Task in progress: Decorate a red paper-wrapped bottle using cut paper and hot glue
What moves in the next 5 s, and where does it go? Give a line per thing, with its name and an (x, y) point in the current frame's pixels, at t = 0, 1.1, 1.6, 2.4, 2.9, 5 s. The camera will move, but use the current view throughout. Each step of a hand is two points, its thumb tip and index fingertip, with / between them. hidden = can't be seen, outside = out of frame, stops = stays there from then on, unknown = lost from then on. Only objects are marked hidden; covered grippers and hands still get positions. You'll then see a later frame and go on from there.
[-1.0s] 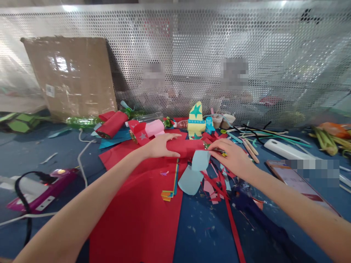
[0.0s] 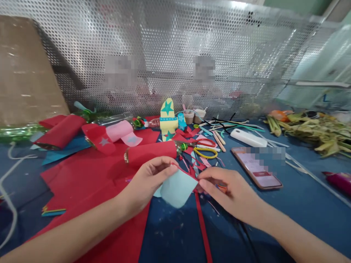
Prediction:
light blue paper wing with red edge: (179, 188) (189, 220) (185, 233) (198, 178) (194, 181) (185, 166)
dark blue hot glue gun: (220, 190) (202, 180) (205, 185) (230, 165) (227, 168) (213, 217)
left hand: (180, 167)/(178, 169) (193, 200)/(186, 192) (196, 210)/(187, 191) (189, 195)/(188, 183) (182, 184)/(186, 180) (173, 172)/(177, 167)
right hand: (201, 181)/(198, 188) (189, 193)/(193, 190) (194, 200)/(191, 197) (210, 167)/(210, 170) (206, 171)/(208, 174) (202, 230)/(191, 196)

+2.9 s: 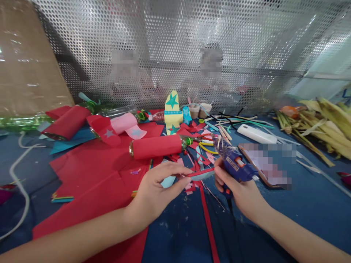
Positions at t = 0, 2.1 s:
light blue paper wing with red edge: (200, 175) (191, 160)
dark blue hot glue gun: (236, 164) (222, 213)
left hand: (187, 178)/(191, 175) (178, 166)/(182, 161)
right hand: (213, 166)/(214, 169) (209, 225)/(196, 191)

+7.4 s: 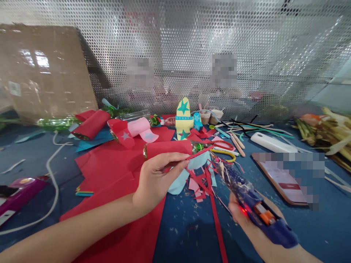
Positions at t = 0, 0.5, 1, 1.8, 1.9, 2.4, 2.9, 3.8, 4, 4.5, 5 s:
red paper-wrapped bottle: (171, 148) (171, 148) (171, 148) (171, 148) (171, 148) (173, 151) (181, 152) (185, 149) stops
light blue paper wing with red edge: (199, 159) (193, 155) (195, 160) (198, 169) (199, 166) (198, 172) (196, 180) (200, 177) (200, 177) (201, 175) (200, 172)
dark blue hot glue gun: (257, 206) (231, 178) (233, 198) stops
left hand: (185, 164)/(188, 158) (181, 154)/(182, 151) (184, 158)/(186, 154) (187, 166)/(193, 162) (183, 156)/(187, 152) (171, 167)/(174, 137) (178, 166)/(177, 139) (182, 167)/(181, 139) (182, 167)/(182, 139) (184, 168)/(182, 140) (185, 169)/(181, 141)
right hand: (226, 200)/(229, 205) (230, 184)/(233, 183) (224, 184)/(223, 182) (200, 165)/(199, 163) (204, 161)/(204, 159) (200, 160)/(202, 160) (197, 163)/(199, 167) (201, 160)/(203, 165) (202, 158)/(204, 166) (204, 157)/(205, 165) (204, 157)/(207, 168)

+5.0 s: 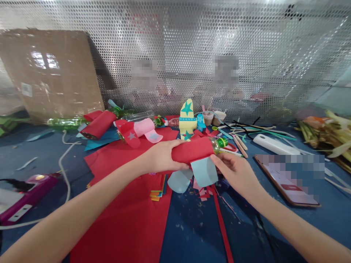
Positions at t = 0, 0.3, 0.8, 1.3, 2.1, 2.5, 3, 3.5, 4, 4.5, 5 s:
red paper-wrapped bottle: (192, 150) (193, 151) (193, 151) (176, 142) (195, 142) (196, 140) (193, 146) (191, 149) (188, 150) (193, 149) (192, 147)
light blue paper wing with red edge: (205, 172) (205, 173) (205, 171) (196, 134) (196, 124) (186, 128) (183, 134) (184, 135) stops
left hand: (190, 168)/(186, 142) (192, 170)/(189, 143) (191, 167)/(186, 141) (181, 139)/(181, 141) (168, 128)/(157, 115) (175, 143)/(169, 123) (176, 144)/(175, 132) (178, 150)/(180, 138) (178, 151)/(180, 141) (177, 149)/(178, 137) (173, 144)/(174, 139)
right hand: (209, 157)/(211, 167) (207, 158)/(213, 169) (210, 156)/(212, 165) (213, 158)/(212, 162) (216, 149)/(209, 142) (219, 136)/(216, 133) (210, 137)/(205, 138) (192, 142)/(187, 140) (188, 144)/(182, 144) (204, 140)/(200, 141) (214, 171)/(209, 174)

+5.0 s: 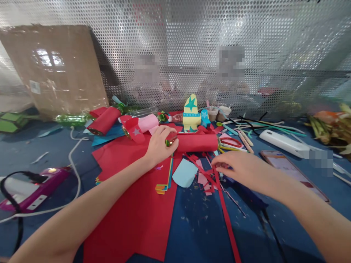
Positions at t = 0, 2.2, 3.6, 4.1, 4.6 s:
light blue paper wing with red edge: (185, 173) (207, 159) (215, 178) (212, 175) (211, 173)
dark blue hot glue gun: (247, 193) (310, 213) hidden hidden (260, 220)
pink paper scrap: hidden (254, 172) hidden (226, 196) hidden
left hand: (177, 139)/(178, 135) (206, 178)/(213, 180) (217, 193)/(217, 183) (222, 205)/(218, 185) (217, 192)/(212, 187)
right hand: (219, 166)/(213, 169) (268, 214)/(262, 201) unknown

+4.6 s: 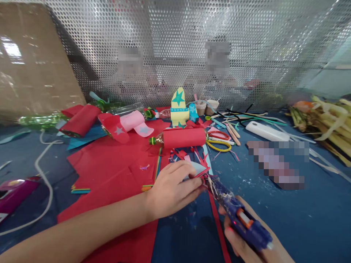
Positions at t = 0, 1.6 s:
left hand: (203, 189)/(199, 184) (195, 183)/(195, 182)

